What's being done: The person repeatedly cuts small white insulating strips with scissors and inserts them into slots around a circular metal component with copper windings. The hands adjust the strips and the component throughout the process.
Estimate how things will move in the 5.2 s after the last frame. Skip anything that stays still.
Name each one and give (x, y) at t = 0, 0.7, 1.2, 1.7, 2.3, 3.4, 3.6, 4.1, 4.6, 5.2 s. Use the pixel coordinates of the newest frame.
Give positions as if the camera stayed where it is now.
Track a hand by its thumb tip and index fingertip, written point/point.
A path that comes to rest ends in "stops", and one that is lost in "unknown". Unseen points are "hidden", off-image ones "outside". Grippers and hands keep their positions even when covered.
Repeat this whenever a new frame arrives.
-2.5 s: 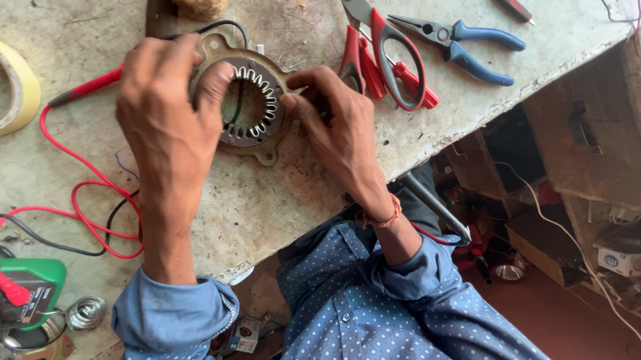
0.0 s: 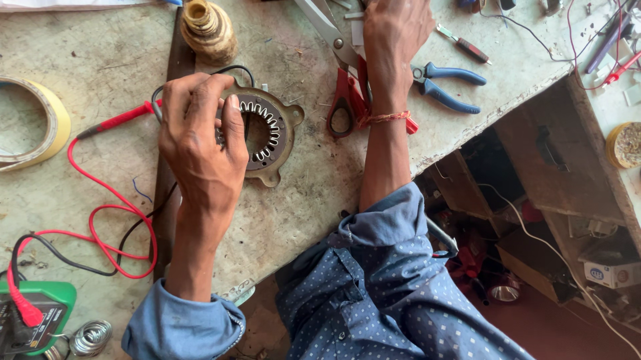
red-handled scissors: (340, 48) (340, 48) (340, 48) (340, 48) (340, 48) (341, 51) (350, 52) (319, 143) (305, 184) (305, 188)
small white insulating paper piece: hidden hidden hidden hidden hidden (252, 102) (247, 103) (258, 105) (262, 115) (256, 119)
left hand: (234, 94)/(232, 84) (227, 109)/(228, 98) (234, 107)/(234, 96) (242, 97)/(237, 85) (276, 107)/(272, 108) (257, 102)/(264, 114) (260, 101)/(264, 106) (266, 109)/(262, 84) (258, 103)/(255, 101) (246, 100)/(249, 99)
right hand: outside outside outside outside (294, 123)/(302, 75) (347, 120)/(367, 58) (355, 119)/(372, 67) (332, 229)/(314, 157) (311, 251)/(297, 200) (303, 258)/(296, 203)

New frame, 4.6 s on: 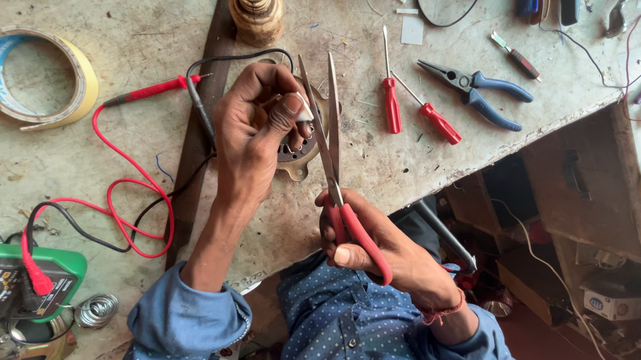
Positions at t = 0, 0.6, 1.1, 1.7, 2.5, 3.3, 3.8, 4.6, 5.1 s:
red-handled scissors: (334, 185) (333, 189) (334, 189) (334, 191) (346, 187) (344, 187) (345, 187) (355, 178) (354, 181)
small white insulating paper piece: (302, 109) (295, 111) (268, 87) (301, 111) (312, 113) stops
left hand: (301, 96)/(296, 93) (288, 91)/(290, 90) (286, 89)/(282, 80) (298, 99)/(305, 97) (318, 114)/(306, 100) (319, 113)/(303, 100) (321, 111)/(306, 103) (316, 113)/(314, 94) (312, 110)/(308, 95)
right hand: (334, 257)/(320, 199) (325, 262)/(319, 202) (325, 260)/(317, 200) (328, 265)/(319, 203) (337, 262)/(329, 190) (335, 262)/(330, 189) (337, 258)/(334, 187) (351, 252)/(343, 179) (356, 257)/(335, 185)

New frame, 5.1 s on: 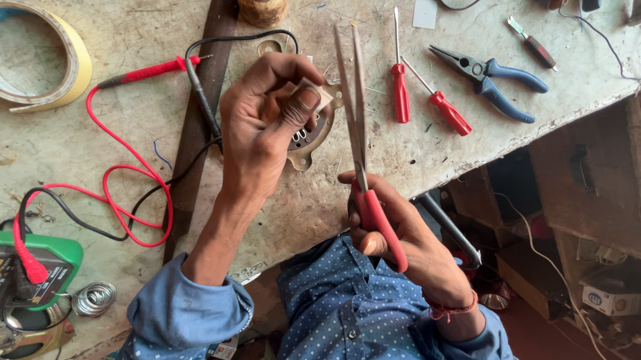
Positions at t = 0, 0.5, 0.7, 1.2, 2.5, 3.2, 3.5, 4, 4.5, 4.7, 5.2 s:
red-handled scissors: (361, 172) (353, 174) (353, 172) (359, 166) (345, 177) (346, 175) (345, 174) (347, 172) (358, 165) (372, 152) (407, 54)
small white insulating paper piece: (317, 96) (302, 92) (304, 92) (306, 92) (319, 93) (319, 96) (319, 96) (316, 92) (317, 96) (322, 106) (334, 105)
left hand: (318, 96)/(314, 80) (316, 88)/(305, 82) (324, 89)/(306, 95) (326, 94)/(314, 84) (327, 94)/(319, 82) (331, 96)/(323, 84) (331, 95)/(324, 85) (327, 90)/(320, 85) (323, 93)/(330, 76) (324, 90)/(328, 85) (333, 100)/(335, 90)
right hand: (362, 251)/(340, 176) (346, 248)/(333, 181) (343, 241)/(333, 182) (353, 227)/(336, 176) (347, 247)/(326, 186) (344, 249)/(329, 181) (338, 247)/(328, 180) (339, 238)/(332, 178) (344, 236)/(343, 169) (345, 218)/(369, 141) (396, 127)/(456, 58)

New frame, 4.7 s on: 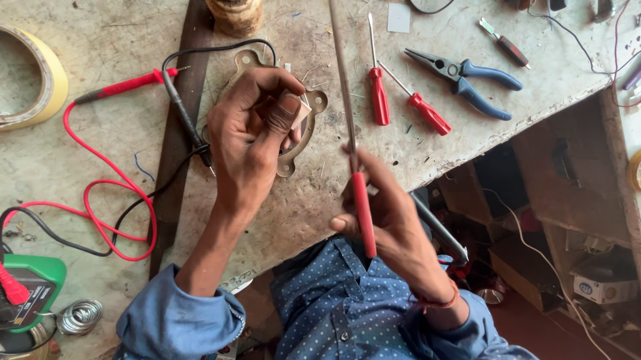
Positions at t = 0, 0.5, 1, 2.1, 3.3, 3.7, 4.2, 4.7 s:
red-handled scissors: (354, 155) (382, 58) (370, 65) stops
small white insulating paper piece: (299, 112) (312, 111) (327, 119) (334, 125) (346, 111) (335, 126) (334, 117) hidden
left hand: (300, 96)/(304, 92) (310, 106)/(312, 95) (329, 117)/(325, 102) (333, 124)/(336, 108) (338, 124)/(342, 94) (330, 115)/(328, 110) (329, 107)/(323, 100) (328, 105)/(321, 104)
right hand: (329, 222)/(350, 144) (377, 129)/(428, 61) (347, 130)/(353, 105) (339, 127)/(348, 118) (363, 116)/(358, 110) (357, 120)/(347, 114) (346, 123)/(341, 115) (348, 123)/(350, 109)

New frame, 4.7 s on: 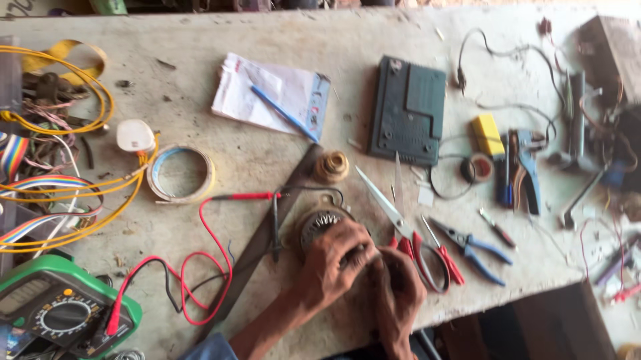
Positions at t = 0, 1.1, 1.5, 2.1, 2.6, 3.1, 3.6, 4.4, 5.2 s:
red-handled scissors: (401, 224) (401, 224) (401, 224) (401, 224) (401, 224) (411, 232) (379, 265) (350, 270) (351, 271)
small white insulating paper piece: hidden hidden hidden (379, 258) (362, 244) (361, 244) (349, 233) (337, 218) (336, 217)
left hand: (372, 251)/(366, 248) (372, 266)/(378, 254) (365, 277)/(376, 253) (377, 259)/(376, 251) (364, 248)/(367, 244) (365, 249)/(368, 237) (359, 235)/(366, 227) (341, 223)/(340, 210) (339, 223)/(339, 212)
right hand: (379, 263)/(381, 253) (403, 300)/(400, 292) (404, 295)/(402, 287) (391, 264)/(388, 258) (387, 272)/(417, 236) (401, 285)/(429, 243) (382, 333)/(370, 278) (331, 328)/(339, 277) (327, 330)/(342, 273)

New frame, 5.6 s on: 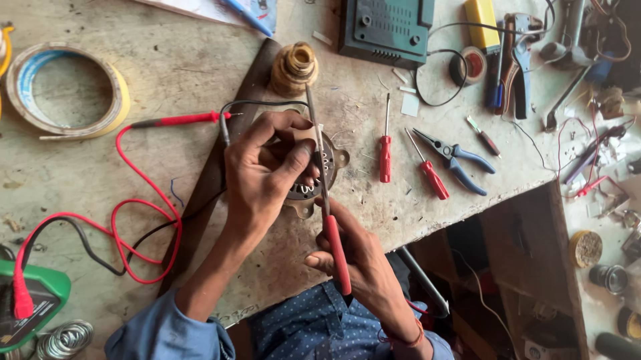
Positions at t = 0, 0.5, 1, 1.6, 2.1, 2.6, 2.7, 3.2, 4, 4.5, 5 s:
red-handled scissors: (325, 200) (325, 201) (324, 200) (326, 200) (339, 198) (390, 156) (380, 153) (376, 145) (383, 144) stops
small white insulating paper piece: (307, 137) (306, 137) (304, 133) (306, 135) (317, 142) (324, 144) (326, 147) (339, 171) (343, 182) (342, 175) (339, 174)
left hand: (310, 144)/(308, 127) (309, 142)/(306, 127) (310, 140)/(307, 126) (309, 140)/(306, 127) (322, 147)/(322, 133) (315, 150)/(327, 128) (319, 151)/(328, 133) (340, 164)/(344, 158) (343, 178)/(340, 170) (339, 170)/(337, 169) (339, 168)/(332, 167)
right hand: (304, 261)/(319, 198) (302, 261)/(318, 199) (304, 259)/(318, 203) (308, 255)/(320, 204) (319, 251)/(334, 199) (357, 216)/(402, 164) (362, 210)/(403, 157) (381, 181)/(397, 159) (347, 186)/(343, 180) (346, 179)/(341, 176) (337, 177)/(336, 177)

